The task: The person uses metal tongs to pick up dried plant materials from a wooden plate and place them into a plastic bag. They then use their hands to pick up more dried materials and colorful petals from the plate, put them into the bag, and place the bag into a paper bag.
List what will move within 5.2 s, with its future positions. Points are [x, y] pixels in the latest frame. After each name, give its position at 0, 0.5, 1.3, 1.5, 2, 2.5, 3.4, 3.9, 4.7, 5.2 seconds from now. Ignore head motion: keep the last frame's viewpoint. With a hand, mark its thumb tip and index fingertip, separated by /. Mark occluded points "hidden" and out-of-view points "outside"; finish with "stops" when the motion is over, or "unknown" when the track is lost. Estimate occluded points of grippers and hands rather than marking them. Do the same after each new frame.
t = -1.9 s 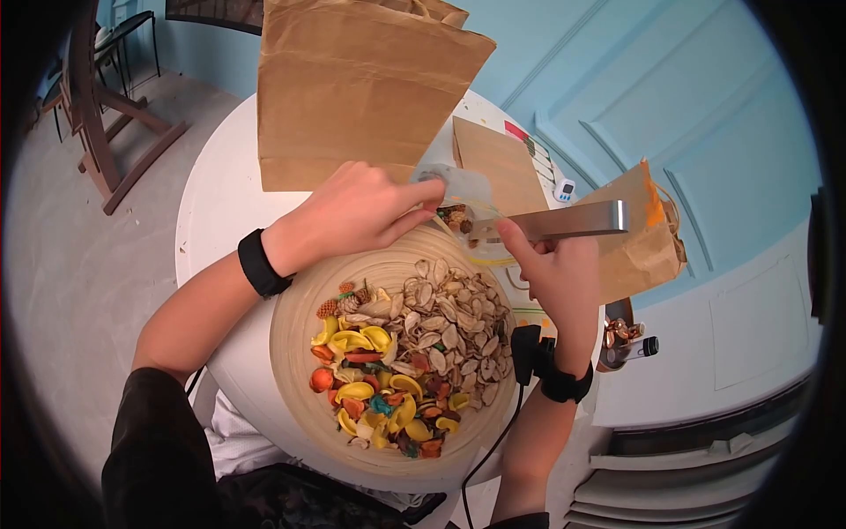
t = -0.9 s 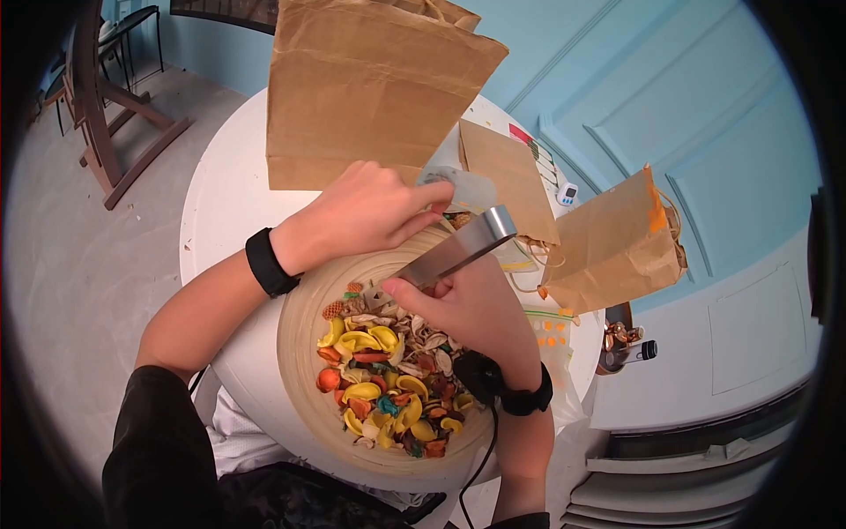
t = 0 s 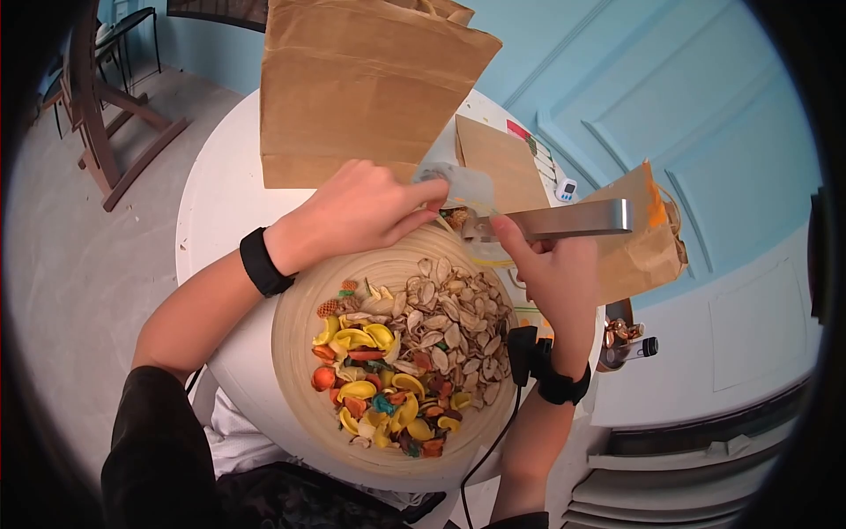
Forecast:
metal tongs: [553, 222] [440, 269] [540, 243] [561, 229] [504, 241] [440, 250] [541, 241] [556, 224] [426, 291] [426, 274]
small brown pine cone: [350, 303] [352, 304] [442, 239] [462, 225] hidden hidden hidden hidden hidden hidden
right hand: [496, 223]/[511, 231] [374, 303]/[402, 302] [475, 252]/[494, 253] [505, 233]/[519, 236] [437, 254]/[456, 250] [387, 273]/[414, 277] [478, 246]/[485, 253] [507, 221]/[521, 235] [375, 314]/[394, 276] [372, 299]/[401, 276]

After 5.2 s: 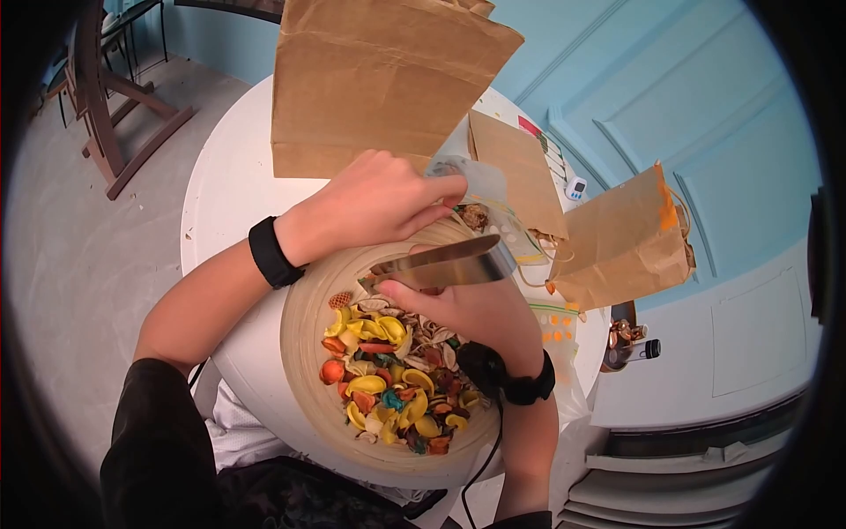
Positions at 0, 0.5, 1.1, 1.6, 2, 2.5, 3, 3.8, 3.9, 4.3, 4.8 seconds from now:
metal tongs: [440, 268] [443, 256] [516, 242] [568, 221] [517, 246] [455, 251] [535, 244] [559, 231] [530, 241] [430, 265] [433, 260]
right hand: [385, 292]/[414, 269] [386, 283]/[434, 296] [451, 256]/[472, 263] [520, 218]/[534, 231] [450, 262]/[470, 260] [407, 283]/[442, 285] [479, 258]/[499, 269] [496, 231]/[517, 240] [459, 254]/[485, 253] [360, 298]/[391, 295] [371, 293]/[403, 289]

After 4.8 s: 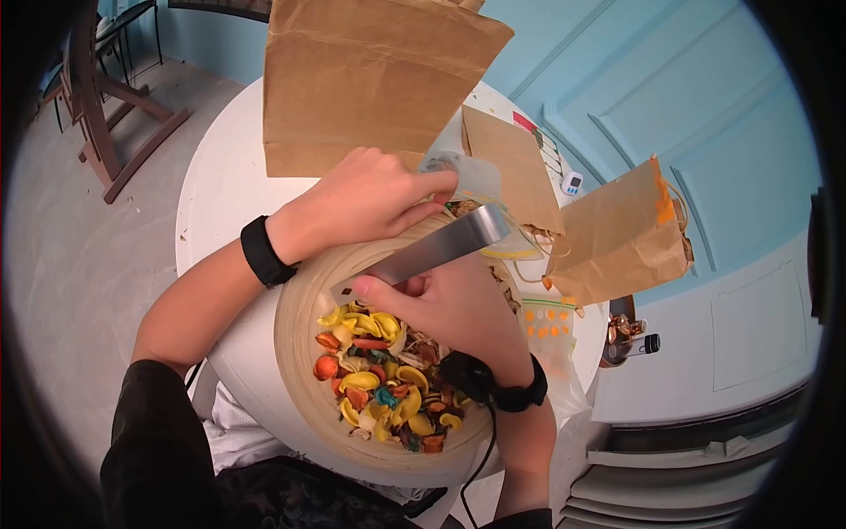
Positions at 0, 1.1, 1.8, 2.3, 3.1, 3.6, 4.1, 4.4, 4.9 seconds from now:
metal tongs: [423, 255] [564, 216] [527, 299] [522, 301] [568, 255] [575, 202] [585, 225] [594, 199] [580, 257]
orange-brown pine cone: [334, 294] [468, 211] hidden hidden hidden hidden hidden hidden hidden
right hand: [361, 289]/[394, 284] [514, 217]/[531, 223] [476, 342]/[484, 295] [472, 341]/[481, 285] [516, 284]/[524, 270] [528, 207]/[544, 218] [511, 243]/[534, 240] [499, 250]/[526, 226] [506, 284]/[526, 269]

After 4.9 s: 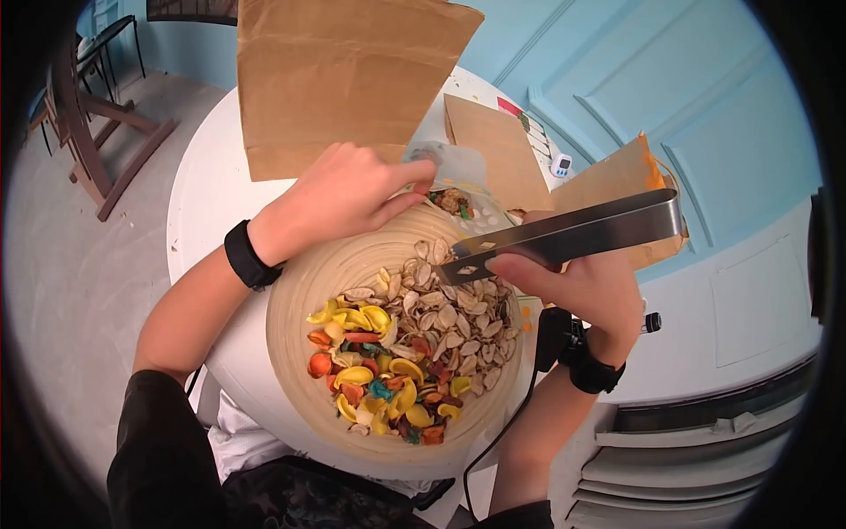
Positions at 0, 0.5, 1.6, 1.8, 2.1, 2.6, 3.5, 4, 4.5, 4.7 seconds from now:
metal tongs: [564, 237] [514, 242] [505, 244] [533, 235] [548, 232] [546, 232] [471, 264] [480, 256] [484, 250] [488, 251]
left hand: [419, 195]/[415, 188] [420, 197]/[415, 188] [421, 192]/[416, 188] [422, 194]/[415, 188] [423, 195]/[416, 189] [422, 197]/[414, 189] [397, 198]/[415, 184] [395, 199]/[415, 188] [410, 199]/[415, 190] [415, 199]/[414, 192]
right hand: [490, 268]/[511, 252] [438, 290]/[474, 258] [425, 294]/[457, 239] [452, 275]/[476, 243] [471, 266]/[504, 246] [473, 264]/[497, 240] [428, 308]/[453, 282] [424, 294]/[454, 269] [411, 293]/[451, 242] [407, 300]/[450, 272]

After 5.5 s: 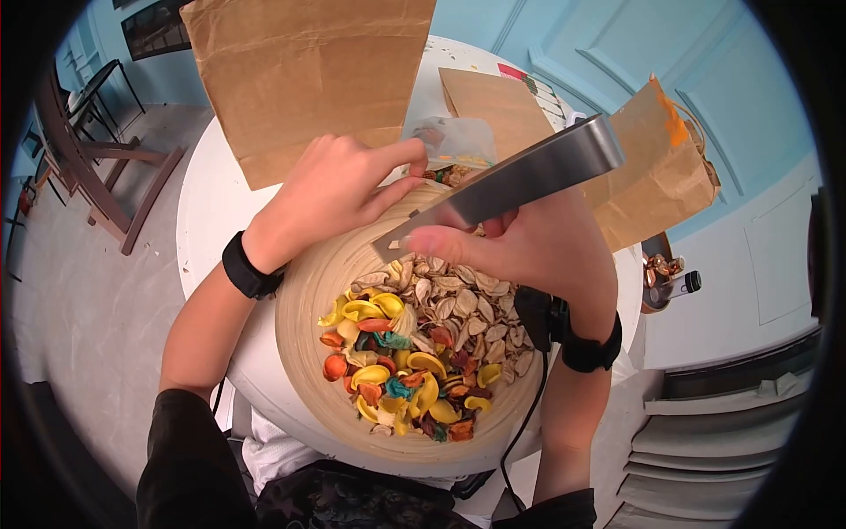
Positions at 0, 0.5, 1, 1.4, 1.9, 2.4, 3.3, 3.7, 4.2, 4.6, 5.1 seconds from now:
metal tongs: [502, 186] [503, 172] [493, 169] [486, 163] [484, 168] [479, 171] [446, 161] [439, 166] [438, 162] [457, 156] [472, 153]
clear plastic zip bag with yellow seal: [455, 153] [454, 150] [451, 146] [449, 145] [449, 145] [448, 145] [429, 134] [426, 134] [423, 134] [431, 136] [436, 141]
left hand: [402, 181]/[407, 173] [406, 194]/[409, 171] [404, 203]/[409, 168] [399, 199]/[406, 167] [401, 208]/[404, 163] [404, 201]/[406, 164] [392, 200]/[401, 178] [405, 203]/[427, 163] [399, 206]/[396, 186] [394, 199]/[398, 178] [411, 190]/[413, 174]
right hand: [410, 251]/[460, 222] [415, 215]/[440, 205] [411, 216]/[439, 205] [408, 213]/[449, 200] [401, 219]/[441, 202] [400, 226]/[443, 208] [390, 218]/[454, 218] [386, 225]/[455, 223] [385, 226]/[443, 213] [401, 211]/[463, 211] [408, 210]/[448, 196]

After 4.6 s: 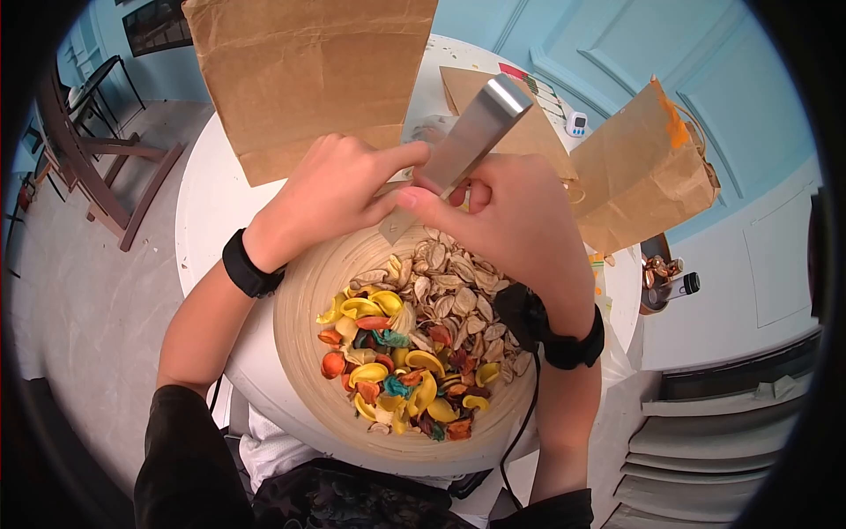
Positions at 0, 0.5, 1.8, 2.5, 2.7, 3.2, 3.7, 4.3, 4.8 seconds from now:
metal tongs: [457, 155] [472, 152] [581, 138] [706, 106] [703, 139] [604, 273] [584, 265] [584, 271] [607, 261]
clear plastic zip bag with yellow seal: [431, 135] [436, 140] [461, 159] [495, 164] [487, 168] [467, 175] stops
left hand: [394, 197]/[398, 176] [411, 188]/[413, 172] [407, 167]/[404, 156] [437, 138]/[427, 126] [420, 163]/[412, 151] [397, 181]/[392, 171] [392, 182]/[395, 174] [398, 183]/[396, 176] [400, 183]/[397, 178]
right hand: [401, 209]/[463, 210] [408, 208]/[448, 195] [528, 131]/[552, 126] [679, 68]/[678, 82] [662, 124]/[675, 135] [564, 270]/[593, 279] [542, 262]/[575, 274] [548, 264]/[579, 275] [582, 247]/[605, 266]

